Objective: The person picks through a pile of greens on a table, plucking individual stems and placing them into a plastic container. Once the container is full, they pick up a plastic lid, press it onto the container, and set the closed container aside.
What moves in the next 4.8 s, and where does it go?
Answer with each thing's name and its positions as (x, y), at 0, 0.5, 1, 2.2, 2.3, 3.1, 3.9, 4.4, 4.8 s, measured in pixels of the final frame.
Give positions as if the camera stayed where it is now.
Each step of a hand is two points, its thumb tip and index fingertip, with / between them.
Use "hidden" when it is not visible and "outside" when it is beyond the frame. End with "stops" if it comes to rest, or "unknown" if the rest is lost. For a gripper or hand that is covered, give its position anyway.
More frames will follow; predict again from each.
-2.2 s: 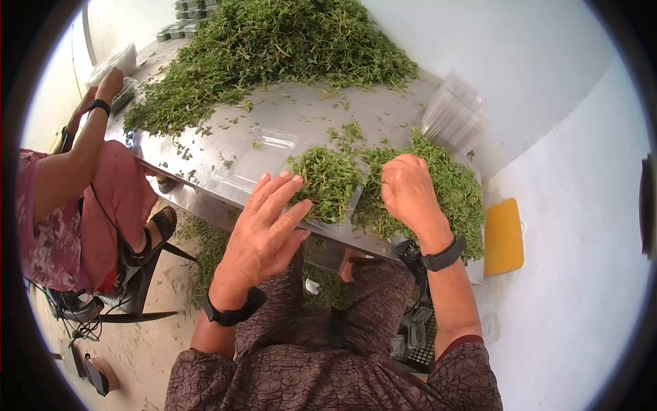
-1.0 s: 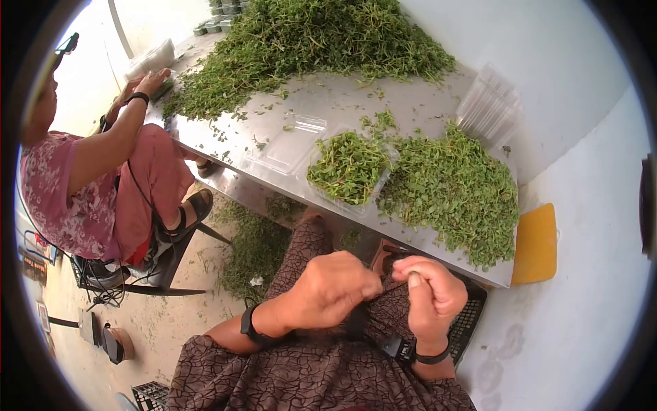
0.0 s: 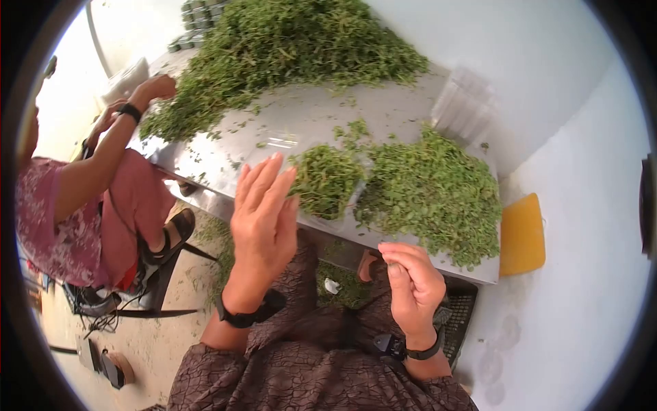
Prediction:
leafy green sprig: hidden hidden hidden hidden (463, 150) (426, 193) (342, 235) (337, 261) (349, 277)
left hand: (285, 197)/(293, 169) (281, 228)/(291, 217) (289, 246)/(293, 237) (298, 257)/(305, 248) (300, 256)/(307, 248) (351, 232)/(362, 190) (337, 249)/(349, 218) (326, 265)/(343, 258) (338, 279)/(352, 283)
right hand: (390, 263)/(388, 254) (456, 169)/(459, 156) (442, 160)/(444, 159) (456, 157)/(456, 157) (463, 151)/(460, 151) (434, 191)/(429, 179) (351, 257)/(345, 240) (354, 270)/(365, 243) (357, 271)/(360, 260)

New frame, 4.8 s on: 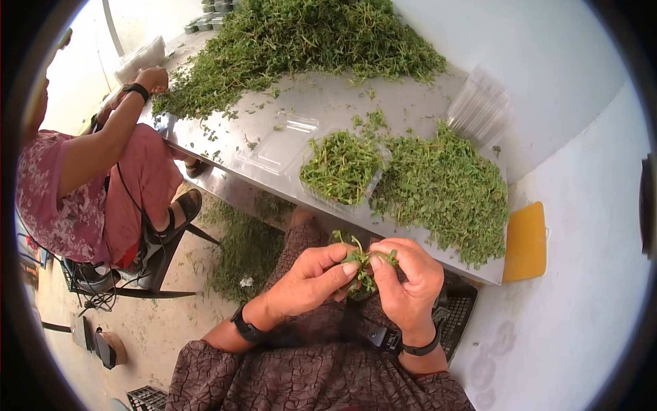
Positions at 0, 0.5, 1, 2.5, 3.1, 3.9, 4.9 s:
leafy green sprig: (364, 263) (362, 257) (350, 272) (309, 221) (328, 136) hidden hidden
left hand: (354, 264)/(366, 270) (351, 262)/(363, 267) (344, 277)/(346, 285) (305, 224)/(327, 230) (328, 138)/(329, 119) (248, 186)/(264, 182) (345, 204)/(344, 172)
right hand: (373, 258)/(376, 247) (376, 257)/(376, 247) (365, 281)/(360, 264) (371, 220)/(376, 192) (375, 251)/(376, 245) (376, 235)/(381, 213) (364, 182)/(375, 153)

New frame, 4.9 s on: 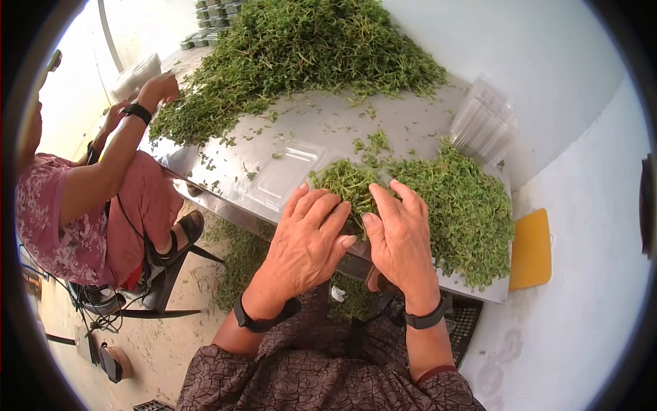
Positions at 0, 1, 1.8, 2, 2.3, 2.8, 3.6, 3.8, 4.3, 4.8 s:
clear plastic clamshell container: (339, 185) (339, 185) (339, 185) (339, 185) (330, 201) (329, 205) (339, 202) (345, 201) (346, 206) (342, 212)
left hand: (348, 238)/(346, 206) (339, 236)/(341, 200) (226, 221)/(243, 212) (220, 205)/(229, 194) (204, 200)/(218, 182) (228, 244)/(217, 177) (283, 248)/(267, 181) (318, 236)/(306, 195) (319, 235)/(310, 204) (278, 211)/(277, 200)
right hand: (367, 215)/(378, 185) (374, 206)/(382, 175) (357, 253)/(360, 220) (353, 255)/(354, 235) (374, 249)/(368, 238) (349, 281)/(347, 255) (384, 249)/(393, 221) (385, 247)/(397, 220) (378, 247)/(386, 221) (385, 233)/(391, 211)

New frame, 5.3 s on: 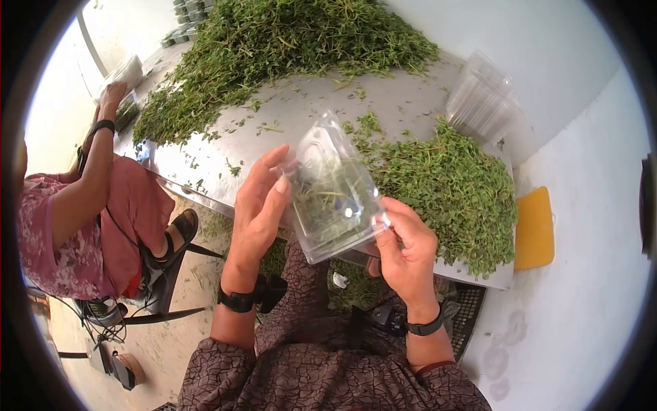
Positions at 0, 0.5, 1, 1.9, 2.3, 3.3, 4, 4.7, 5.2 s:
clear plastic clamshell container: (333, 197) (332, 209) (331, 216) (343, 239) (344, 240) (343, 246) (343, 246) (341, 252) (345, 238)
left hand: (284, 180)/(281, 151) (280, 197)/(275, 175) (285, 194)/(281, 176) (292, 232)/(285, 218) (286, 222)/(294, 214) (307, 196)/(325, 201) (298, 185)/(310, 196) (312, 190)/(318, 211) (311, 169)/(311, 193)
right hand: (377, 224)/(375, 215) (383, 213)/(379, 189) (392, 220)/(371, 201) (398, 208)/(388, 209) (401, 209)/(390, 209) (401, 216)/(392, 214) (401, 213)/(392, 212) (397, 214)/(389, 212) (400, 198)/(391, 198)

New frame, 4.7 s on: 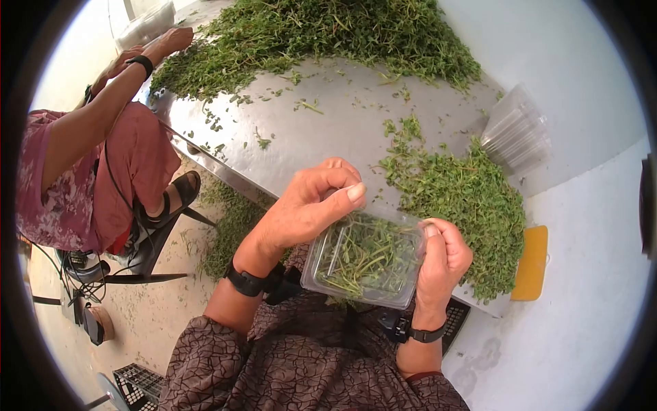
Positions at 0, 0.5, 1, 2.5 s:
clear plastic clamshell container: (364, 255) (370, 241) (372, 235) (373, 232)
left hand: (360, 187)/(357, 209) (358, 163)/(349, 187) (348, 167)/(342, 190) (345, 163)/(343, 185)
right hand: (429, 228)/(421, 223) (435, 212)/(426, 211) (436, 208)/(426, 211) (431, 205)/(422, 215)

